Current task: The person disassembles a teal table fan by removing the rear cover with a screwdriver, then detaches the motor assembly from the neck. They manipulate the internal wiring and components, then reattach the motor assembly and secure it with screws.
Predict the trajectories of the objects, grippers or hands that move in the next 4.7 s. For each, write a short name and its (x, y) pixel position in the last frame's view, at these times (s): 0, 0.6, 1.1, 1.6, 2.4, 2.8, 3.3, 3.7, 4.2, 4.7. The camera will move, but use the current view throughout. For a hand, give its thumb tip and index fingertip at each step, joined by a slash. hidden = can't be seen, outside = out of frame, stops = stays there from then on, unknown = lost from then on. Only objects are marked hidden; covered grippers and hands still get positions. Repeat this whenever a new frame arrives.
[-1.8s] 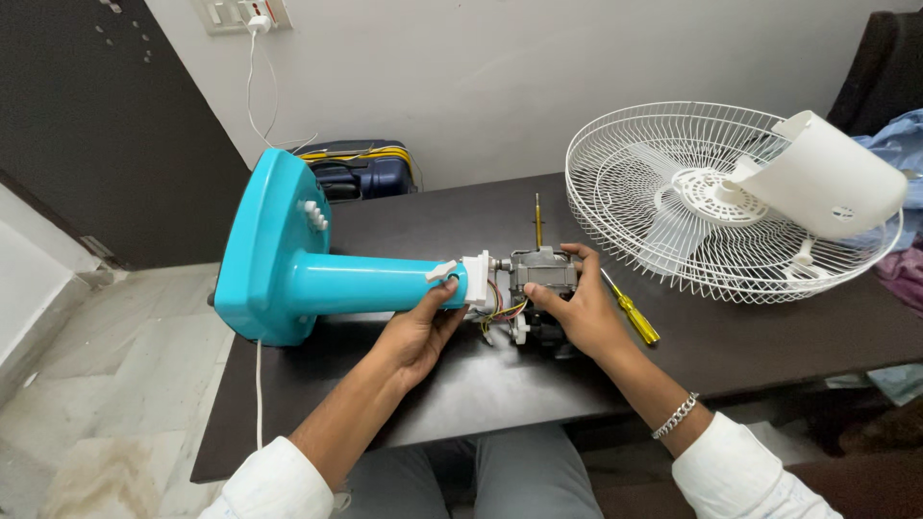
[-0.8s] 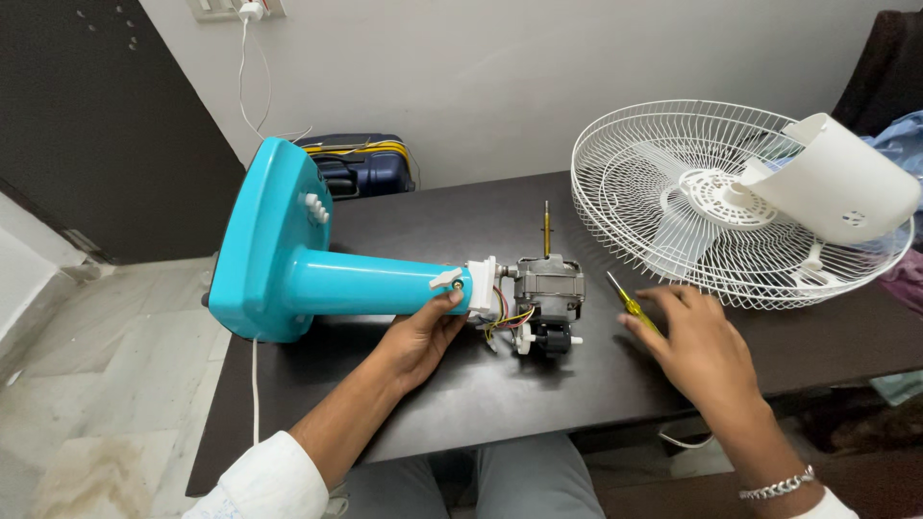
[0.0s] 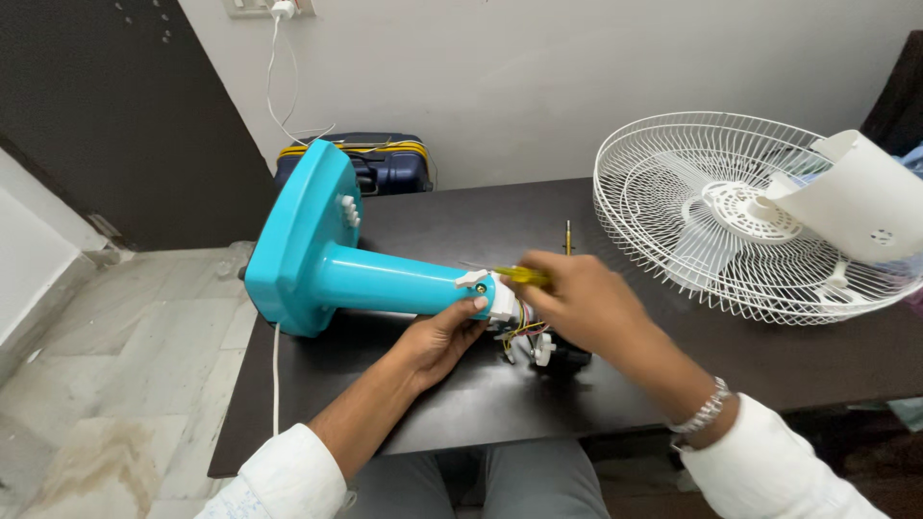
yellow screwdriver: (513, 274) (447, 278) (474, 264) (466, 277) (502, 260) (495, 260) (516, 257) (549, 243) (491, 298) (490, 295)
right hand: (507, 282)/(520, 271) (458, 292)/(461, 261) (480, 282)/(479, 260) (484, 285)/(459, 258) (484, 266)/(502, 274) (482, 267)/(502, 266) (491, 261)/(496, 273) (523, 236)/(526, 247) (498, 297)/(459, 259) (478, 295)/(492, 277)

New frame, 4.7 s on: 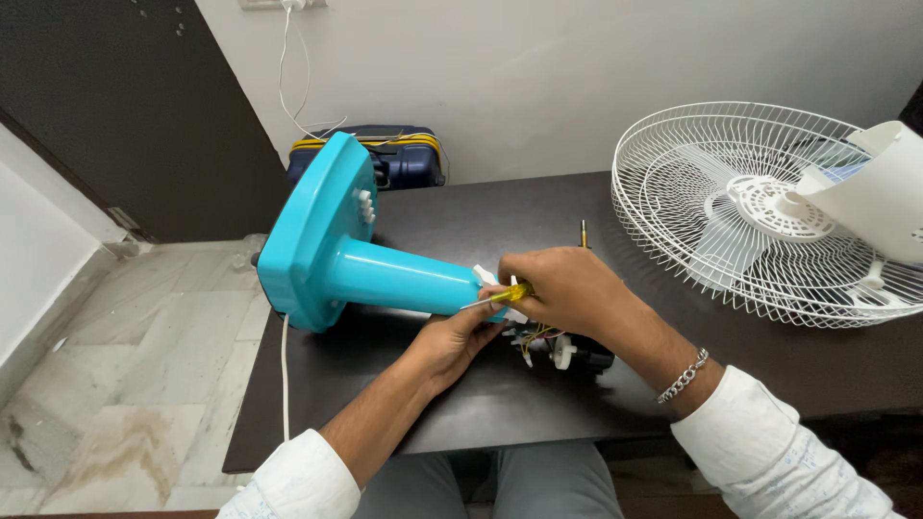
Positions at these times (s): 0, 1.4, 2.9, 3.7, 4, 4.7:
yellow screwdriver: (506, 296) (482, 284) (474, 276) (473, 278) (479, 284) (458, 277)
right hand: (494, 295)/(508, 277) (475, 293)/(475, 260) (476, 293)/(482, 278) (476, 292)/(462, 267) (480, 294)/(470, 268) (466, 284)/(460, 267)

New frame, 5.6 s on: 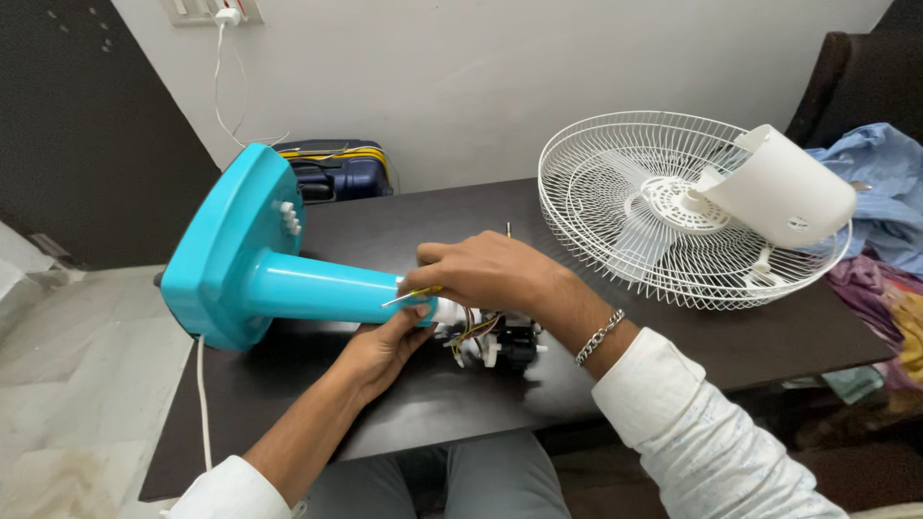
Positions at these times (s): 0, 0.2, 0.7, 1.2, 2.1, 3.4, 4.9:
yellow screwdriver: (418, 293) (418, 297) (419, 301) (420, 288) (459, 238) (445, 249) (433, 261)
right hand: (435, 288)/(400, 286) (444, 282)/(398, 285) (438, 284)/(410, 287) (424, 302)/(415, 281) (446, 251)/(450, 234) (443, 263)/(431, 232) (429, 266)/(417, 232)

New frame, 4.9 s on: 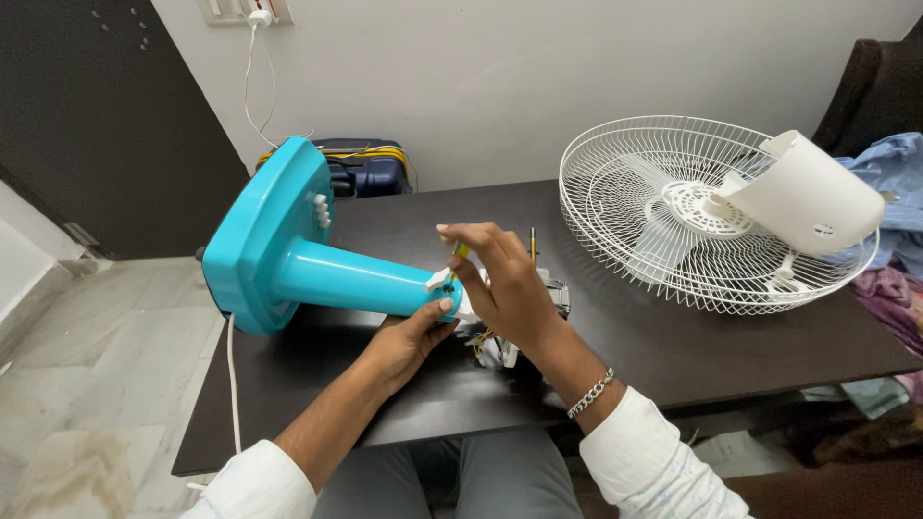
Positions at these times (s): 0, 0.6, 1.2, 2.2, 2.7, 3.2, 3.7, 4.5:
yellow screwdriver: (459, 257) (460, 260) (454, 280) (448, 259) (451, 265) (459, 254) (457, 258) (451, 258)

